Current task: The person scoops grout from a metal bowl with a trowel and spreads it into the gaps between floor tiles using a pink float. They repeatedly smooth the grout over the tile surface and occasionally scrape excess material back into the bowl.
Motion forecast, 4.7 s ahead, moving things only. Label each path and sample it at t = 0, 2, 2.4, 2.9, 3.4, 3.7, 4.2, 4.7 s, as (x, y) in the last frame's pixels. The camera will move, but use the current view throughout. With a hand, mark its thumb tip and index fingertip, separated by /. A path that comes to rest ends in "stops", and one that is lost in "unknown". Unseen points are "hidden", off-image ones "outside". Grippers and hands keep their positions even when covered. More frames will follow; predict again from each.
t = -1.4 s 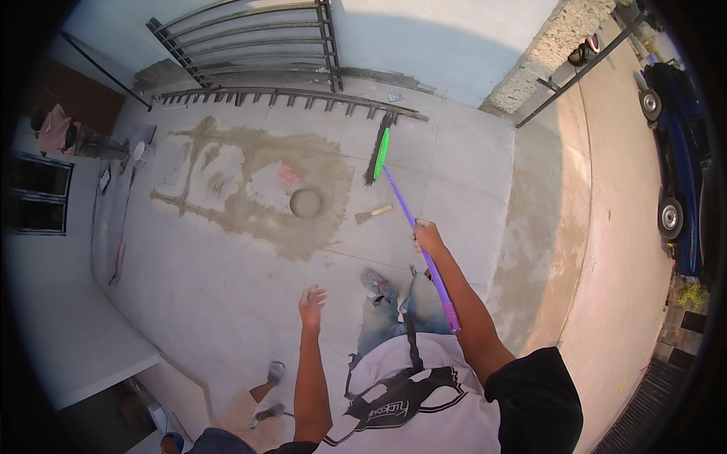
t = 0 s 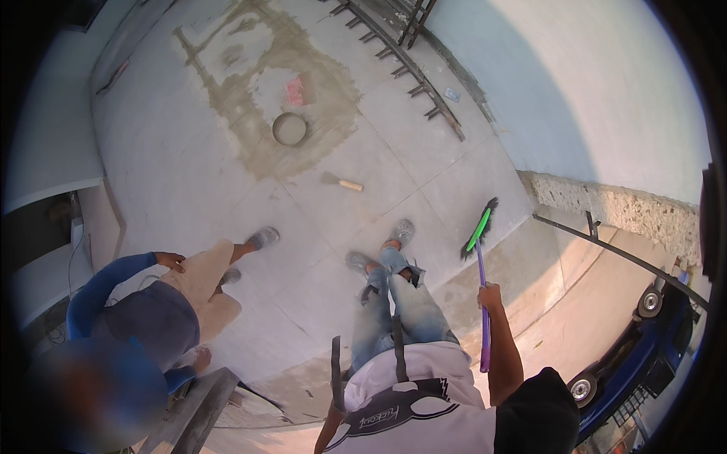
green broom with purple handle: (478, 244) (376, 134) (467, 217) (456, 152) (472, 144) stops
left hand: (341, 367)/(343, 364) (389, 345)/(394, 345) (397, 341)/(403, 338) (391, 342)/(397, 341) (391, 342)/(397, 343) (394, 335)/(400, 338) (354, 246)/(357, 245) (342, 216)/(329, 216)
right hand: (477, 284)/(474, 287) (433, 185)/(434, 173) (522, 283)/(528, 268) (552, 148)/(533, 137) (560, 104)/(549, 99) (541, 117)/(528, 104) (373, 223)/(373, 219) (328, 157)/(327, 151)

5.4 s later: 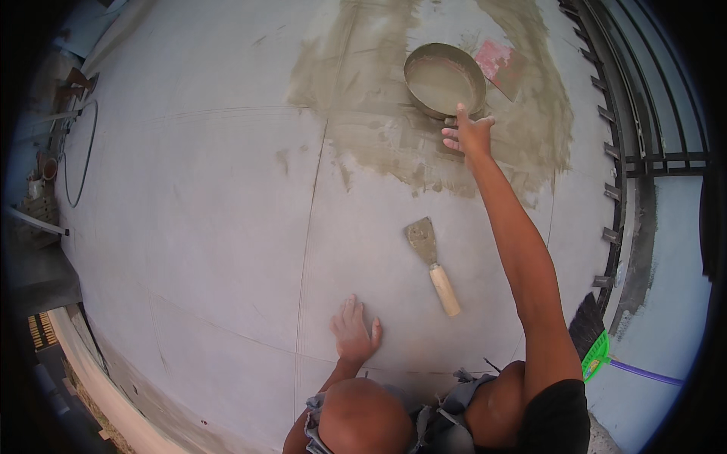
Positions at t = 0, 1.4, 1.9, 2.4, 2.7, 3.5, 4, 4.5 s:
round metal grout bowl: (444, 82) (387, 353) (388, 341) (386, 340) (389, 345) (387, 331) (383, 331) (369, 330)
wooden-handled trowel: (435, 268) (435, 268) (433, 258) (462, 264) (475, 286) (427, 362) (418, 362) (419, 361)
left hand: (374, 323)/(358, 305) (325, 332)/(330, 314) (347, 351)/(348, 337) (349, 345)/(350, 345) (350, 348)/(354, 346) (337, 338)/(342, 317) (331, 331)/(345, 310) (307, 316)/(330, 287)
right hand: (456, 108)/(486, 122) (423, 345)/(451, 309) (431, 281)/(449, 257) (455, 280)/(484, 253) (471, 305)/(477, 284) (436, 370)/(432, 347) (428, 372)/(428, 348) (440, 379)/(437, 340)

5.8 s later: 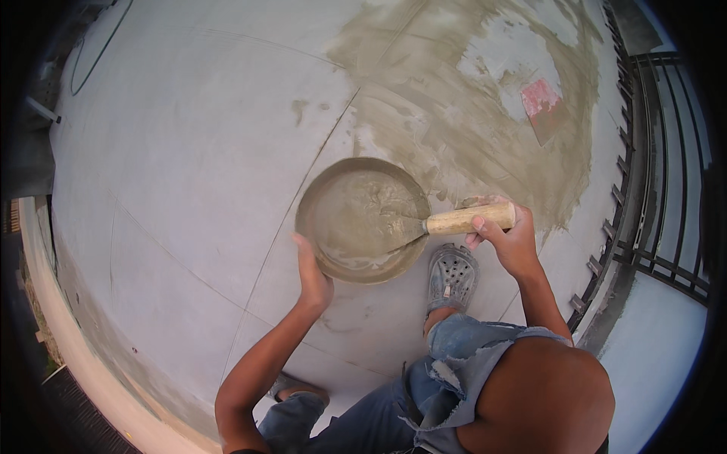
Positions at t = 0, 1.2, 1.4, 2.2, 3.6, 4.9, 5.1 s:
round metal grout bowl: (362, 220) (328, 192) (354, 219) (350, 261) (370, 244) (357, 242) (356, 243)
wooden-handled trowel: (432, 225) (367, 198) (386, 222) (377, 258) (395, 249) (379, 251) (378, 253)
pink grout float: (544, 109) (544, 111) (532, 115) (548, 130) (552, 187) (550, 224) (558, 192)
left hand: (290, 232)/(319, 215) (254, 177)/(293, 171) (285, 204)/(316, 200) (292, 252)/(321, 247) (331, 228)/(331, 222) (302, 216)/(314, 218) (295, 218)/(310, 216)
right hand: (475, 213)/(474, 200) (561, 113)/(549, 76) (549, 117)/(530, 74) (571, 128)/(558, 103) (566, 184)/(565, 172) (567, 223)/(566, 213) (573, 210)/(570, 190)

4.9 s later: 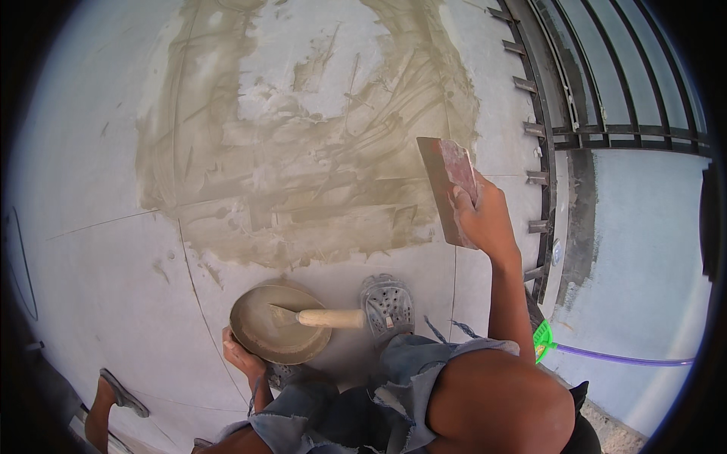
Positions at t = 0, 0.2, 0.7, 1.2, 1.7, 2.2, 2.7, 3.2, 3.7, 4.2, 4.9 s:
pink grout float: (449, 191) (438, 152) (342, 172) (395, 216) (404, 188) (410, 193) (441, 130) (429, 143) (395, 178) (431, 188) (471, 182)
right hand: (461, 191)/(457, 175) (461, 174)/(445, 151) (362, 186)/(339, 193) (405, 246)/(386, 206) (387, 210)/(397, 173) (399, 214)/(407, 176) (454, 164)/(445, 130) (451, 168)/(440, 144) (392, 215)/(406, 172) (414, 221)/(442, 183) (472, 208)/(476, 176)

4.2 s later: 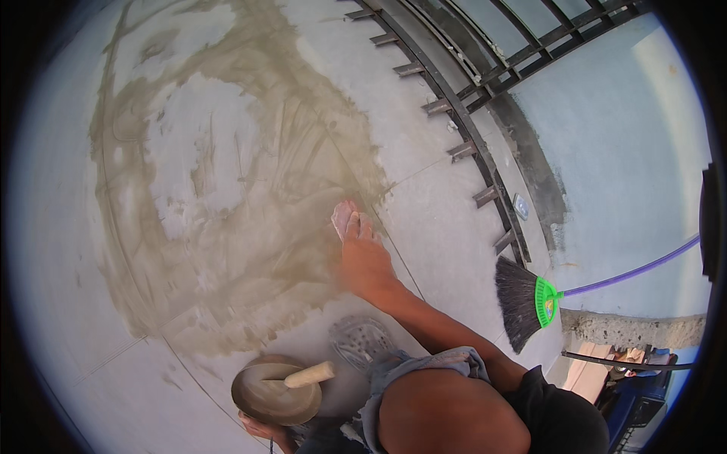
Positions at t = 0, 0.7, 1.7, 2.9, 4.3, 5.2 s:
round metal grout bowl: (276, 390) (278, 391) (278, 391) (271, 381) (260, 388) (260, 388)
wooden-handled trowel: (290, 381) (289, 381) (285, 381) (270, 391) (277, 381) (296, 379)
pink grout float: (350, 225) (384, 201) (407, 238) (275, 331) (203, 383) (194, 393)
left hand: (243, 419)/(247, 405) (244, 416)/(251, 399) (247, 410)/(255, 401) (243, 390)/(251, 387) (234, 410)/(241, 402) (219, 405)/(245, 408)
right hand: (349, 261)/(359, 215) (395, 224)/(387, 192) (419, 243)/(408, 223) (286, 331)/(282, 311) (294, 385)/(279, 347) (331, 373)/(300, 364)

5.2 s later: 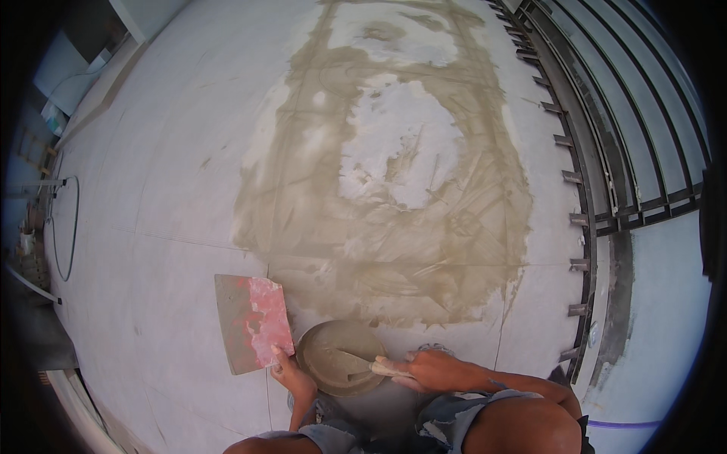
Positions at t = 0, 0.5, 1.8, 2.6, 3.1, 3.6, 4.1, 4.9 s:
wooden-handled trowel: (374, 367) (375, 359) (377, 359) (376, 360) (392, 357) (387, 364) (373, 369) (366, 356)
pink grout float: (254, 322) (253, 322) (261, 317) (267, 316) (282, 313) stops
left hand: (270, 346)/(290, 363) (267, 346)/(290, 354) (275, 344)/(292, 346) (271, 345)/(287, 337) (277, 346)/(294, 337) stops
right hand: (399, 379)/(381, 358) (396, 377)/(377, 361) (397, 376)/(376, 358) (399, 380)/(382, 359) (412, 380)/(397, 358) (415, 378)/(401, 354) (404, 380)/(390, 355) (394, 376)/(381, 350)

